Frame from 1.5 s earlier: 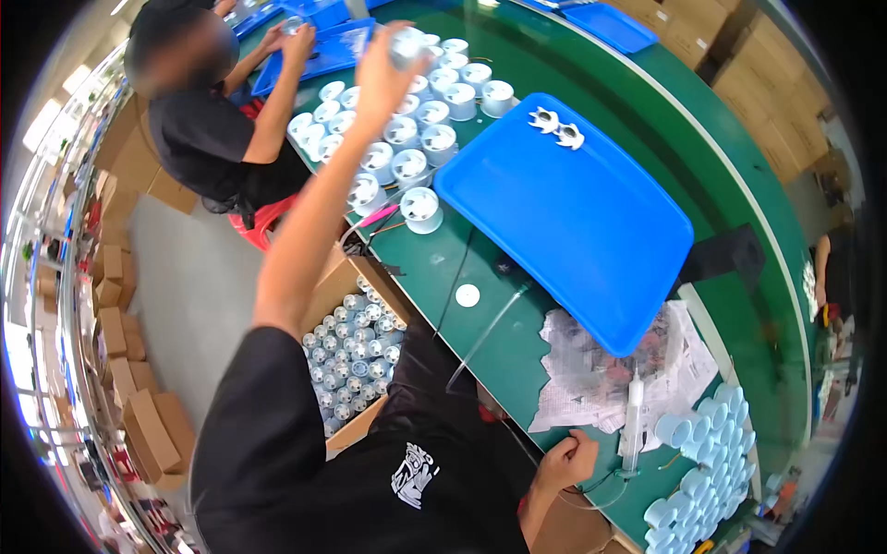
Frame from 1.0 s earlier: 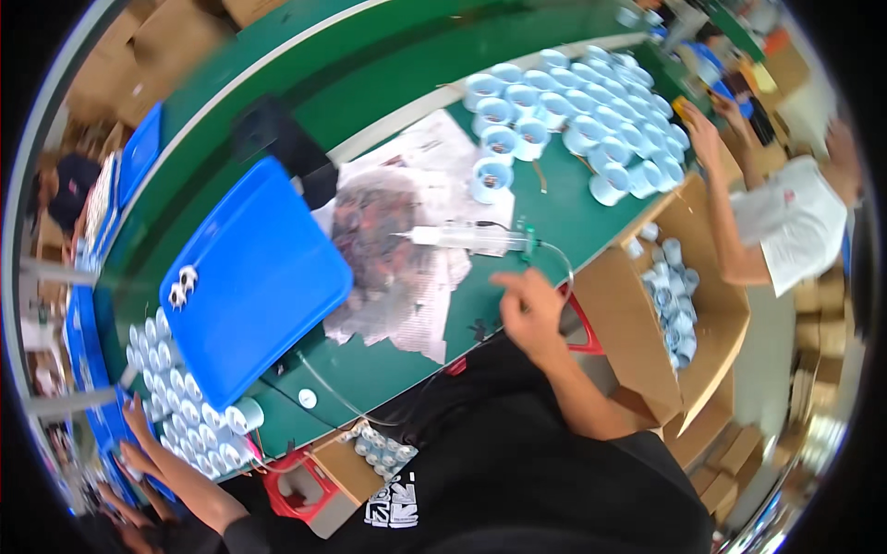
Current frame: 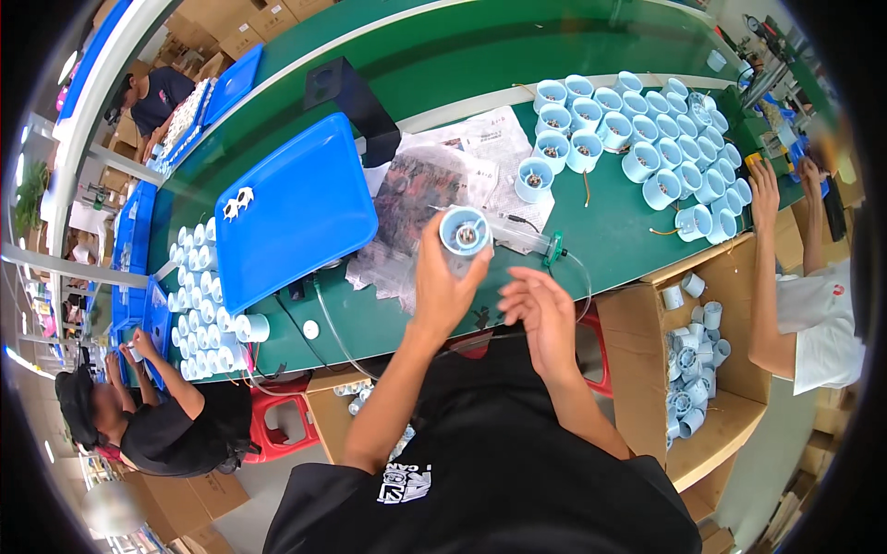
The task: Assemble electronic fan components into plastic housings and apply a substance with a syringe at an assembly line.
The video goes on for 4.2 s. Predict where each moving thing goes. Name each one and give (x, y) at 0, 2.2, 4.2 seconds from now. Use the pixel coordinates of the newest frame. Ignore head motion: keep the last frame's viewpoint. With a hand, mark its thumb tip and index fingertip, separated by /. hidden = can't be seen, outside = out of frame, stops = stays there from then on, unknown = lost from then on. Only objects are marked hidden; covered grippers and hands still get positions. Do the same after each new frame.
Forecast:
light blue fan housing: (464, 235) hidden (448, 284)
clear dispensing syringe: (516, 235) (527, 285) hidden
right hand: (534, 279)/(511, 269) (527, 294)/(520, 274) (330, 217)/(333, 219)

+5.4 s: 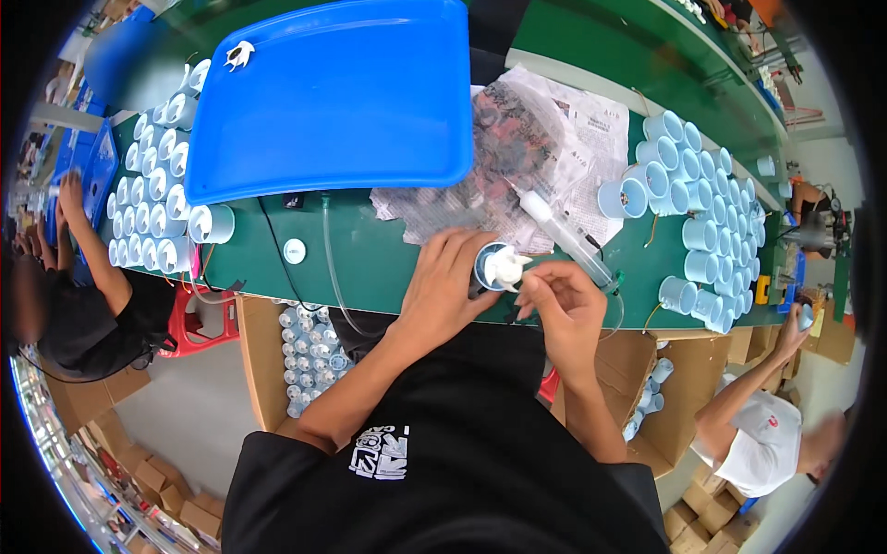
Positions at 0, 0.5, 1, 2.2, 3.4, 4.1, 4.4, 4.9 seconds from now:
light blue fan housing: (678, 294) (678, 294) (678, 294) (678, 294) (454, 237) (465, 227) (470, 223) (469, 238)
left hand: (489, 290)/(489, 238) (486, 290)/(487, 237) (491, 287)/(488, 236) (66, 168)/(64, 169) (483, 266)/(454, 215) (499, 250)/(472, 189) (494, 260)/(471, 209) (496, 280)/(471, 225)
right hand: (525, 277)/(527, 267) (518, 263)/(520, 256) (555, 263)/(553, 293) (552, 300)/(553, 321) (551, 280)/(543, 270) (557, 267)/(545, 260) (555, 268)/(544, 257) (550, 277)/(538, 269)

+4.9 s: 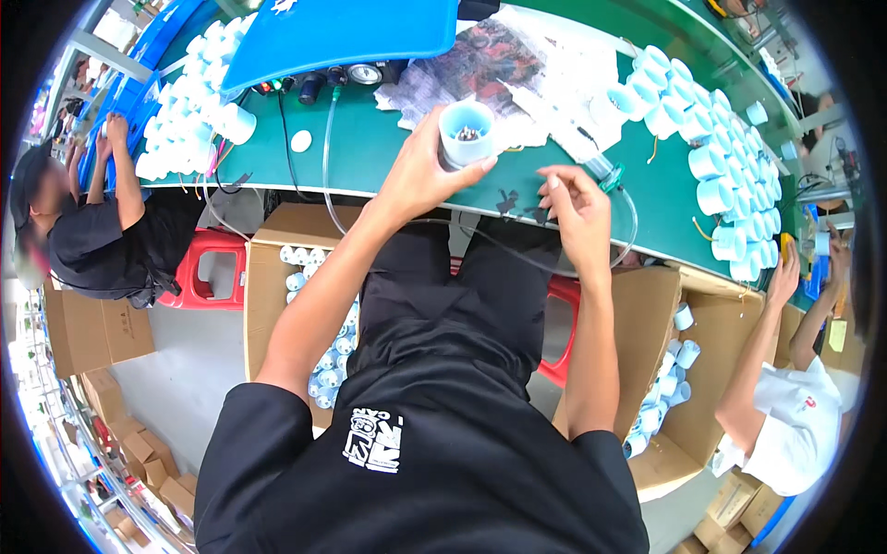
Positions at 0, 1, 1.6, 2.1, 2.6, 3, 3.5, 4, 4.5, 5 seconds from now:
light blue fan housing: (467, 133) (526, 181) (518, 199) (533, 215) (531, 216) (529, 214) (545, 208) (546, 184) (553, 184) (545, 180)
clear dispensing syringe: (571, 141) (576, 186) (656, 152) (603, 166) (595, 165) (584, 153) (624, 165) (551, 142) stops
left hand: (492, 167)/(469, 121) (544, 225)/(552, 156) (507, 201)/(513, 145) (510, 211)/(517, 147) (509, 214)/(516, 147) (510, 214)/(514, 146) (523, 211)/(521, 150) (530, 198)/(520, 137) (539, 202)/(529, 145) (534, 199)/(525, 143)
right hand: (551, 179)/(540, 174) (568, 182)/(563, 166) (683, 184)/(681, 147) (652, 191)/(617, 174) (628, 195)/(609, 185) (624, 173)/(600, 171) (654, 173)/(637, 179) (608, 140)/(587, 158) (304, 16)/(300, 13) (310, 17)/(310, 14)

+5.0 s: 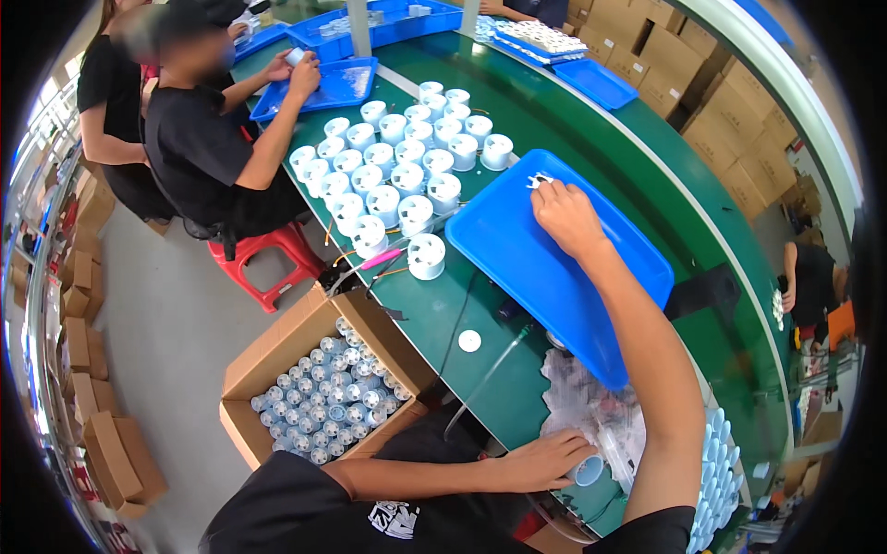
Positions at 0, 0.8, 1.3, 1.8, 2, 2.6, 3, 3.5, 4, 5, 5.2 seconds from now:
white fan impeller: (539, 181) (589, 435) (595, 462) (603, 467) (612, 466) (599, 472) (604, 466) (565, 416) (577, 448) (638, 503) (640, 484)
left hand: (571, 483)/(596, 448) (567, 479)/(590, 451) (578, 475)/(598, 457) (568, 470)/(600, 438) (564, 481)/(598, 433) (580, 502)/(602, 449) (584, 490)/(599, 442) (545, 431)/(553, 396) (566, 442)/(577, 399) (594, 497)/(627, 460) (591, 486)/(627, 448)
right hand: (545, 205)/(547, 202) (599, 453)/(597, 457) (602, 473)/(604, 482) (600, 484)/(605, 487) (604, 480)/(615, 479) (592, 481)/(599, 484) (591, 482)/(599, 480) outside/(577, 540) outside (591, 508)/(645, 480) (599, 487)/(659, 447)

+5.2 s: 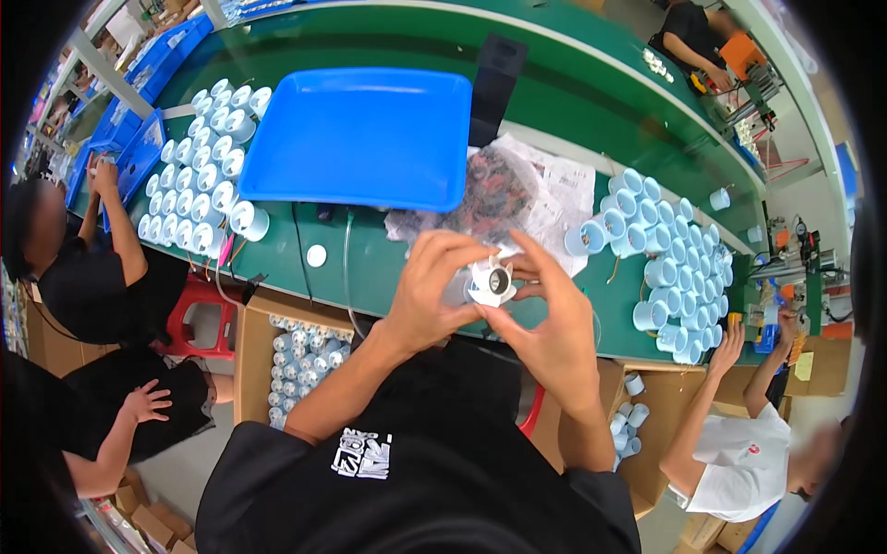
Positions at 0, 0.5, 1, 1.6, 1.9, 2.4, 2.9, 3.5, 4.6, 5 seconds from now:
light blue fan housing: (492, 284) (492, 284) (473, 291) (477, 294) (479, 296) (470, 265) (462, 261) (460, 261) (463, 276) (441, 264)
clear dispensing syringe: (531, 270) (531, 270) (531, 270) (531, 270) (531, 270) (531, 270) (531, 270) (534, 227) (525, 242) (513, 217)
white fan impeller: (492, 281) (575, 126) (552, 48) (561, 24) stops
left hand: (494, 309)/(490, 252) (478, 325)/(464, 255) (473, 328)/(468, 277) (455, 351)/(460, 324) (470, 318)/(468, 286) (469, 298)/(456, 242) (468, 282)/(448, 232) (469, 276)/(454, 238) (470, 295)/(458, 252) (451, 282)/(416, 235)
right hand: (486, 307)/(516, 231) (600, 152)/(607, 132) (558, 68)/(568, 61) (561, 37)/(574, 27) (577, 55)/(588, 47) (572, 95)/(572, 91) (556, 305)/(571, 280) (542, 260)/(560, 248) (537, 275)/(554, 260) (512, 209)/(520, 200)

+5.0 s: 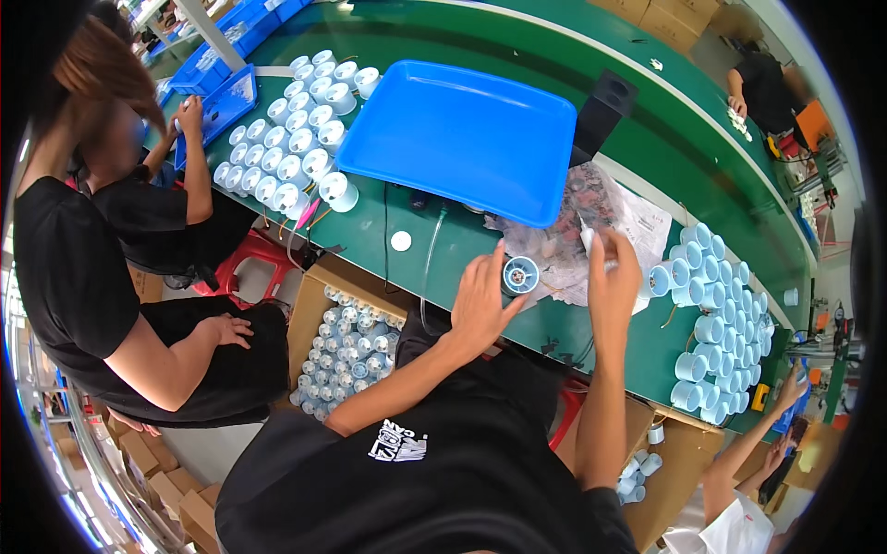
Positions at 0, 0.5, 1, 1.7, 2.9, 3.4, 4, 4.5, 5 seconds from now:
light blue fan housing: (518, 277) (520, 274) (517, 281) (508, 324) (523, 281) (559, 269) (543, 278) (551, 266) (545, 277)
clear dispensing syringe: (590, 247) (595, 261) (598, 274) stops
blue plastic tray: (462, 141) (454, 129) outside (580, 22) (558, 24) stops
left hand: (519, 296)/(499, 244) (521, 295)/(497, 244) (525, 308)/(500, 251) (513, 340)/(494, 296) (527, 306)/(509, 243) (557, 292)/(553, 236) (548, 301)/(541, 249) (551, 295)/(533, 242) (552, 301)/(533, 250)
right hand: (592, 240)/(600, 232) (542, 178)/(550, 161) (631, 12)/(633, 20) (593, 37)/(592, 40) (599, 348)/(605, 335) (592, 324)/(616, 305) (610, 314)/(634, 293) (459, 274)/(456, 249) (405, 247)/(407, 242)

